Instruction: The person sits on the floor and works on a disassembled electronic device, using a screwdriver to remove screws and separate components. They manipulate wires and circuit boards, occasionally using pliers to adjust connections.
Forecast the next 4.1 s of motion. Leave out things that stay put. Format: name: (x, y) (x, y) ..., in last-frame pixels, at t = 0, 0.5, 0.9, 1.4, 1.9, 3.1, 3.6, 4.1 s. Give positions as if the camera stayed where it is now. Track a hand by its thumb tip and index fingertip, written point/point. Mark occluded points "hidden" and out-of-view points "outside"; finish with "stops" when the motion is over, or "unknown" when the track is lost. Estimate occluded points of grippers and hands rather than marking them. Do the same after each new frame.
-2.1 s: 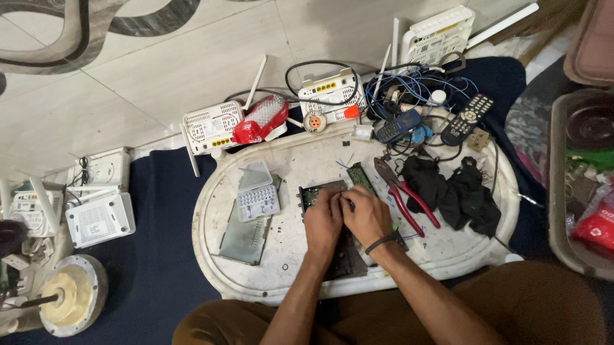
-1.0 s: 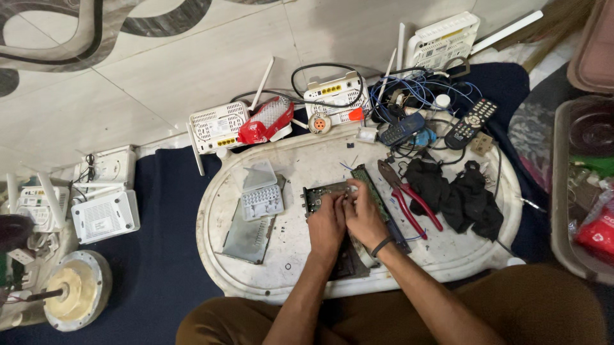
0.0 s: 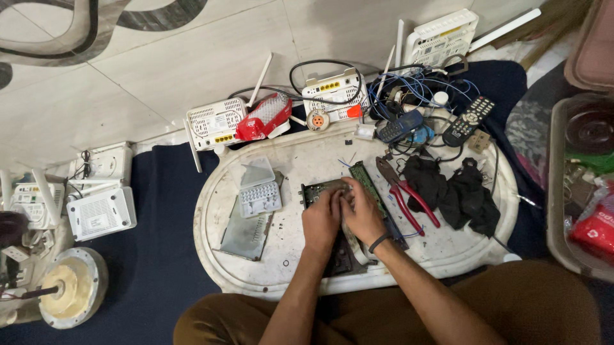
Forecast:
green-handled screwdriver: hidden hidden (356, 198) (359, 195) (372, 185) (394, 199) stops
flat whitish ribbon cable: (354, 244) (357, 243) (357, 239) (359, 231) (344, 210) (328, 197) (325, 203) (322, 203)
left hand: (339, 193)/(337, 189) (338, 192)/(337, 187) (341, 193)/(340, 187) (340, 198)/(340, 181) (327, 194)/(325, 182) (305, 184)/(309, 194) (323, 202)/(319, 202) (315, 202)/(312, 201)
right hand: (343, 200)/(345, 178) (344, 198)/(353, 188) (348, 195)/(353, 192) (349, 196)/(353, 189) (372, 191)/(372, 182) (340, 198)/(339, 190) (335, 198)/(333, 194) (332, 201)/(327, 196)

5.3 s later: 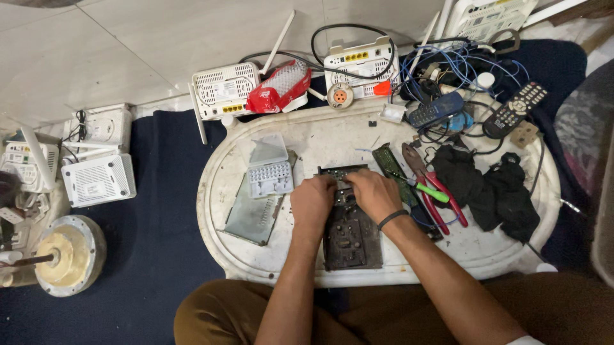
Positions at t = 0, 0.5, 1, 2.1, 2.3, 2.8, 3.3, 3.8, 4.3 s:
left hand: (334, 186)/(332, 184) (336, 187)/(336, 184) (336, 188)/(337, 188) (336, 195)/(335, 183) (337, 199)/(335, 184) (340, 204)/(337, 199) (336, 196)/(336, 183) (343, 190)/(339, 184) (340, 190)/(334, 184)
right hand: (355, 182)/(348, 178) (350, 187)/(353, 180) (352, 186)/(354, 180) (350, 183)/(354, 179) (349, 183)/(354, 179) (352, 181)/(351, 179) (352, 183)/(355, 180) (355, 187)/(357, 180) (362, 183)/(363, 174)

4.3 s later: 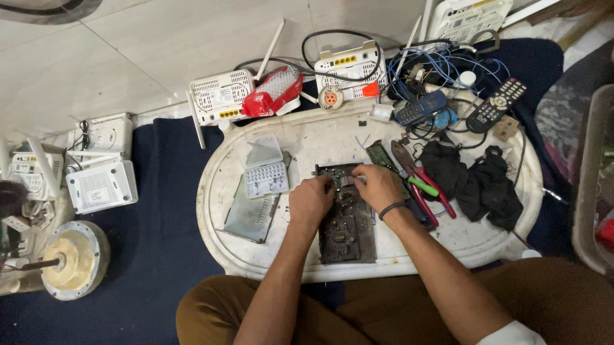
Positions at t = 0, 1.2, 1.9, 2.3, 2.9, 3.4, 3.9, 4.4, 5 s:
right hand: (355, 181)/(356, 173) (352, 181)/(355, 174) (349, 183)/(355, 176) (345, 180)/(352, 173) (344, 181)/(348, 173) (346, 178)/(347, 172) (351, 175)/(350, 175) (348, 174)/(349, 173) (357, 163)/(361, 165)

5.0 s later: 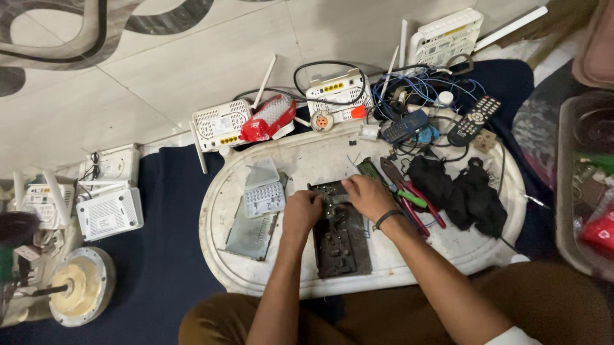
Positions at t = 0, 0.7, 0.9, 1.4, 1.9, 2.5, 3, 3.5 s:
black front panel with green circuit board: (386, 192) (379, 188) (380, 190) (375, 185) (381, 193) (371, 184) (349, 190) (340, 194)
flat whitish ribbon cable: (337, 199) (350, 196) (353, 199) (362, 213) (354, 220) (344, 211) (352, 215) (351, 213)
left hand: (321, 196)/(318, 196) (346, 219)/(344, 213) (358, 226)/(355, 216) (363, 221)/(362, 195) (341, 220)/(358, 196) (351, 217)/(342, 200) (362, 220)/(357, 211) (359, 217)/(353, 209)
right hand: (344, 181)/(348, 183) (382, 221)/(387, 204) (381, 222)/(386, 207) (374, 218)/(371, 194) (385, 220)/(398, 198) (386, 217)/(392, 183) (371, 223)/(368, 189) (364, 223)/(360, 189)

